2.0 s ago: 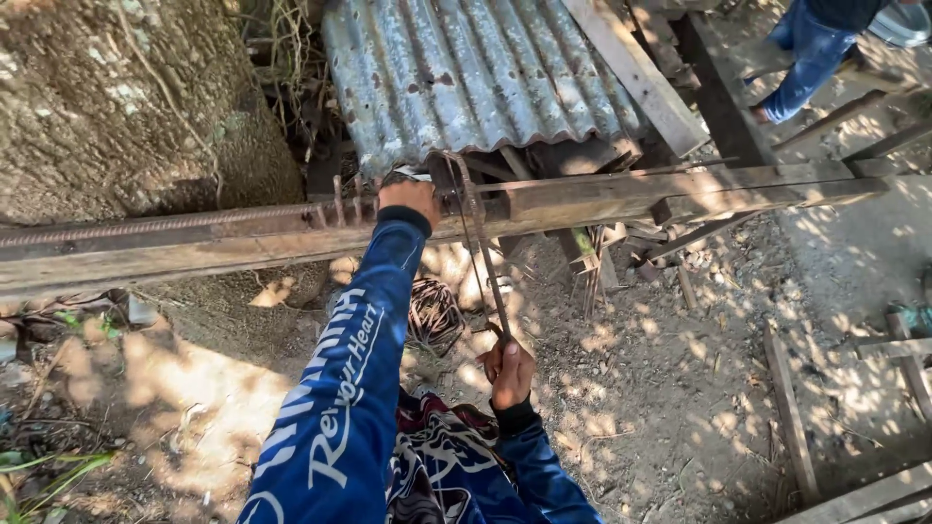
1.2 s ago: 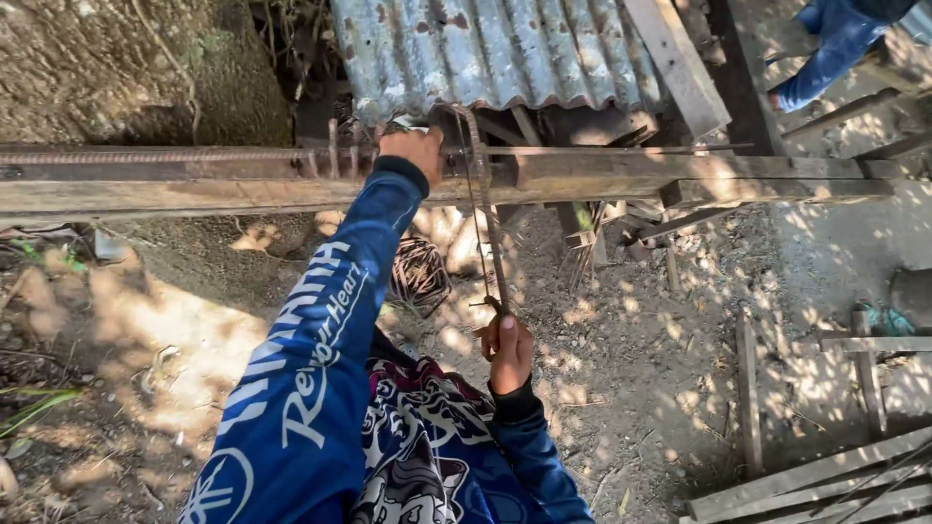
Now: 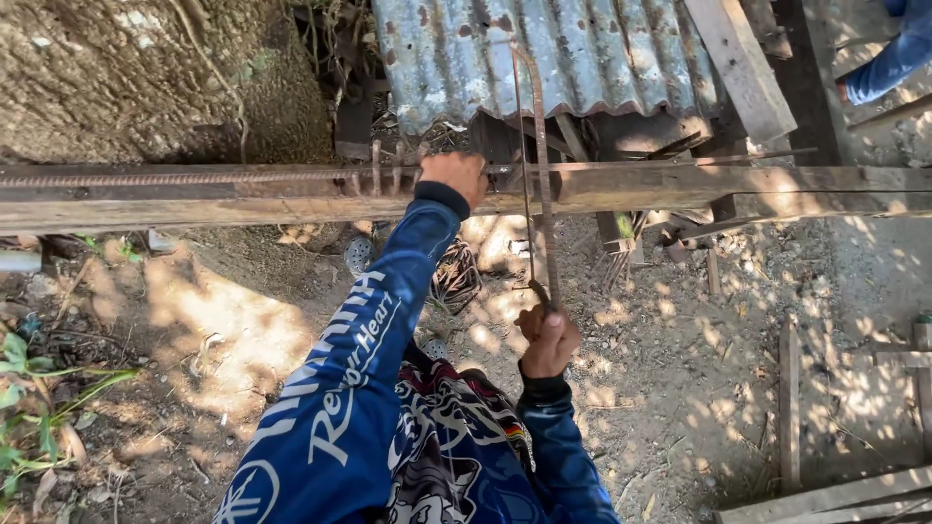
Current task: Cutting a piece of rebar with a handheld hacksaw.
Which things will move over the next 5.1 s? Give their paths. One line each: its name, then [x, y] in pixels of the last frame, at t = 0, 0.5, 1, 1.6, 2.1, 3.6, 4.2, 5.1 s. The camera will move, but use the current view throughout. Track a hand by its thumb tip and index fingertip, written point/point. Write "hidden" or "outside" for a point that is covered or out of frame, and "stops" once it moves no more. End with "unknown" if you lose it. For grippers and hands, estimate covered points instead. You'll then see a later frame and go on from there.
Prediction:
rusty hacksaw with bent metal frame: [536, 182] [524, 203] [524, 201] [535, 196] [533, 183] [689, 146] [664, 99] [558, 7]
long ribbed steel rebar: [400, 172] [404, 173] [395, 168] [395, 168] [437, 162] [487, 159] [471, 156] [430, 150]
left hand: [486, 178]/[470, 173] [484, 180]/[469, 172] [488, 179]/[482, 163] [398, 122]/[378, 141] [383, 128]/[367, 142] stops
right hand: [560, 313]/[540, 334] [555, 305]/[536, 332] [549, 303]/[535, 332] [559, 298]/[545, 327] [563, 294]/[547, 324] [670, 296]/[638, 313] [665, 218]/[647, 230] [548, 85]/[573, 81]

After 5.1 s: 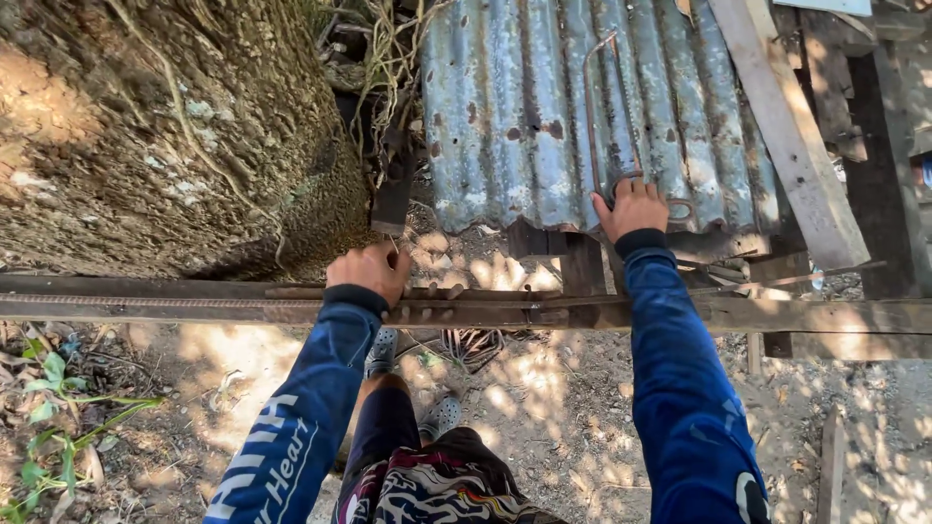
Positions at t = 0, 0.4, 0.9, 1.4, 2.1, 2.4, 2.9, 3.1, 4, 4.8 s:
rusty hacksaw with bent metal frame: [615, 128] [642, 177] stops
long ribbed steel rebar: [444, 304] [489, 303] [504, 305] [504, 302] [479, 300] [496, 305] [496, 306] [494, 307] [476, 311] [584, 313]
left hand: [406, 251]/[391, 259] [405, 250]/[387, 260] [404, 250]/[386, 251] [409, 250]/[389, 260] [400, 249]/[393, 248] [379, 298]/[365, 290] [375, 311]/[368, 296] [379, 310]/[370, 296] [375, 311]/[364, 296] [331, 316]/[324, 294]
right hand: [593, 195]/[622, 193] [639, 257]/[656, 255] [650, 305]/[675, 301] [659, 306]/[676, 297] [665, 313]/[678, 305] [670, 312]/[684, 304] [678, 313]/[691, 302] [682, 314]/[693, 302] [662, 315]/[686, 312] [670, 320]/[700, 317]

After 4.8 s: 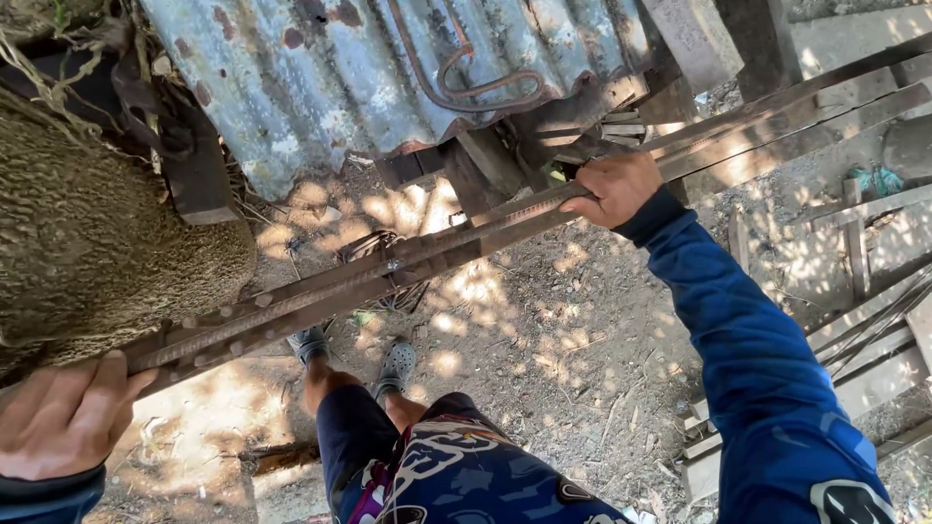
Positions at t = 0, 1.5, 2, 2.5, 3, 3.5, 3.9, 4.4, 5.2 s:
rusty hacksaw with bent metal frame: [440, 41] [440, 41] [440, 41] [440, 41] [440, 41] [440, 41] [424, 31] [502, 89] [471, 455]
long ribbed steel rebar: [466, 237] [326, 292] [337, 285] [356, 274] [353, 274] [366, 280] [359, 279] [345, 278] [354, 258]
left hand: [144, 377]/[111, 361] [166, 318]/[168, 309] [169, 309]/[177, 307] [175, 302]/[178, 298] [210, 266]/[206, 289] [211, 275]/[207, 293] [208, 277]/[204, 296] [209, 271]/[201, 282] [206, 277]/[175, 264]
right hand: [561, 210]/[593, 192] [573, 194]/[589, 191] [420, 203]/[439, 220] [411, 205]/[429, 211] [416, 208]/[432, 213] [414, 191]/[431, 196] [477, 120]/[476, 85] [517, 132]/[532, 135] [499, 469]/[487, 473]

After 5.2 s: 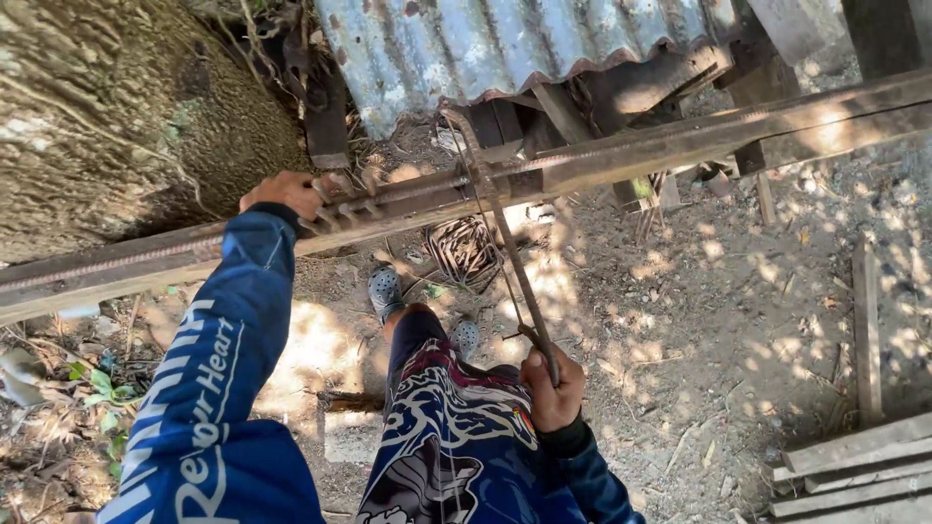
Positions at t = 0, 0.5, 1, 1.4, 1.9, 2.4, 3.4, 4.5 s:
rusty hacksaw with bent metal frame: [495, 233] [489, 248] [488, 243] [473, 233] [446, 147] [479, 201] [452, 137] [480, 197]
long ribbed steel rebar: [437, 188] [426, 189] [415, 188] [421, 186] [411, 191] [417, 196] [422, 184] [409, 197]
left hand: [332, 182]/[312, 177] [320, 193]/[317, 176] [312, 169]/[331, 166] [360, 236]/[337, 202] [351, 236]/[343, 195] [349, 239]/[352, 189] [348, 230]/[340, 198] [346, 236]/[342, 198]
right hand: [535, 357]/[525, 367] [533, 353]/[521, 337] [530, 356]/[516, 347] [536, 367]/[515, 381] [506, 279]/[495, 306] [541, 335]/[522, 361] [513, 267]/[501, 300] [536, 312]/[521, 333]

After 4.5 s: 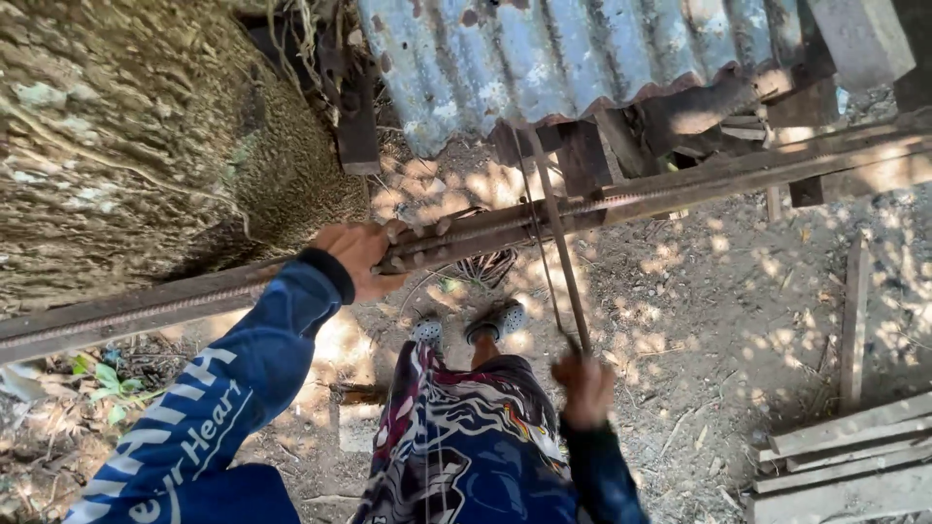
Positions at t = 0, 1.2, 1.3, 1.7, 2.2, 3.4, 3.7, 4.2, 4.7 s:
rusty hacksaw with bent metal frame: [552, 247] [574, 317] [565, 308] [532, 198] [536, 181] [557, 289] [528, 169] [563, 257] [561, 267]
long ribbed steel rebar: [466, 236] [495, 226] [492, 226] [498, 219] [490, 225] [478, 230] [482, 235] [502, 218] [494, 217]
left hand: [400, 278]/[391, 230] [410, 276]/[387, 250] [409, 275]/[390, 246] [403, 274]/[380, 252] [401, 275]/[374, 251] [404, 279]/[394, 236] [403, 280]/[397, 237] [399, 273]/[384, 250] [402, 270]/[381, 236]
right hand: [594, 358]/[574, 374] [624, 447]/[591, 452] [613, 422]/[587, 439] [576, 336]/[558, 354] [564, 303]/[548, 326] [604, 433]/[574, 441] [574, 298]/[553, 324] [624, 430]/[591, 431] [614, 399]/[586, 416]

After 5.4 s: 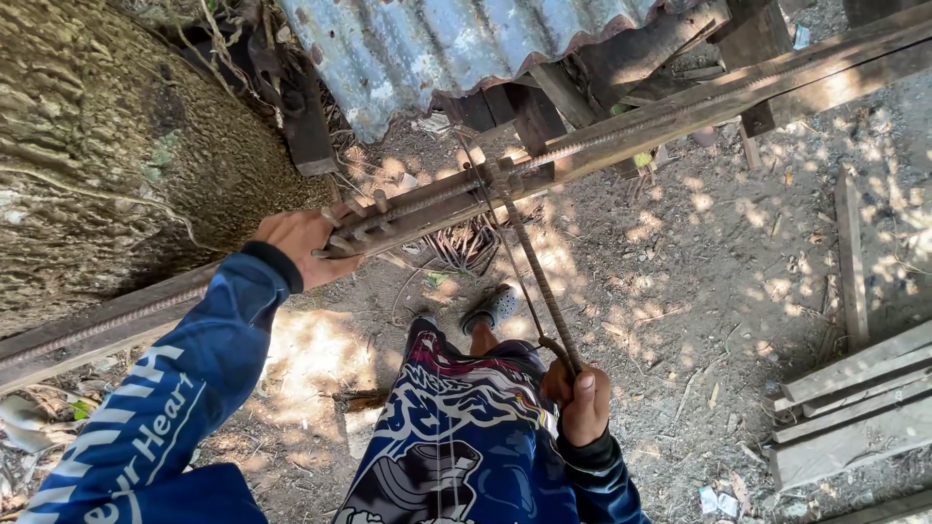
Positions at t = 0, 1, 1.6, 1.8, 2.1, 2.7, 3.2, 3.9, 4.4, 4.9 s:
rusty hacksaw with bent metal frame: [521, 262] [529, 251] [528, 257] [529, 253] [521, 236] [508, 205] [469, 132] [477, 150] [536, 280] [544, 258]
long ribbed steel rebar: [444, 196] [436, 196] [439, 191] [435, 194] [430, 204] [424, 208] [438, 207] [427, 219] [434, 216] [430, 204]
left hand: [356, 265]/[341, 212] [361, 261]/[328, 236] [365, 256]/[327, 227] [363, 257]/[329, 235] [360, 262]/[342, 231] [362, 262]/[338, 241] [362, 265]/[338, 241] [355, 268]/[337, 248] [352, 270]/[332, 243] [362, 267]/[340, 232]
right hand: [589, 376]/[567, 400] [602, 376]/[578, 399] [601, 381]/[579, 403] [600, 376]/[578, 399] [591, 353]/[574, 382] [570, 317]/[558, 346] [520, 237]/[511, 273] [512, 254]/[506, 287] [539, 312]/[539, 306] [580, 350]/[575, 359]

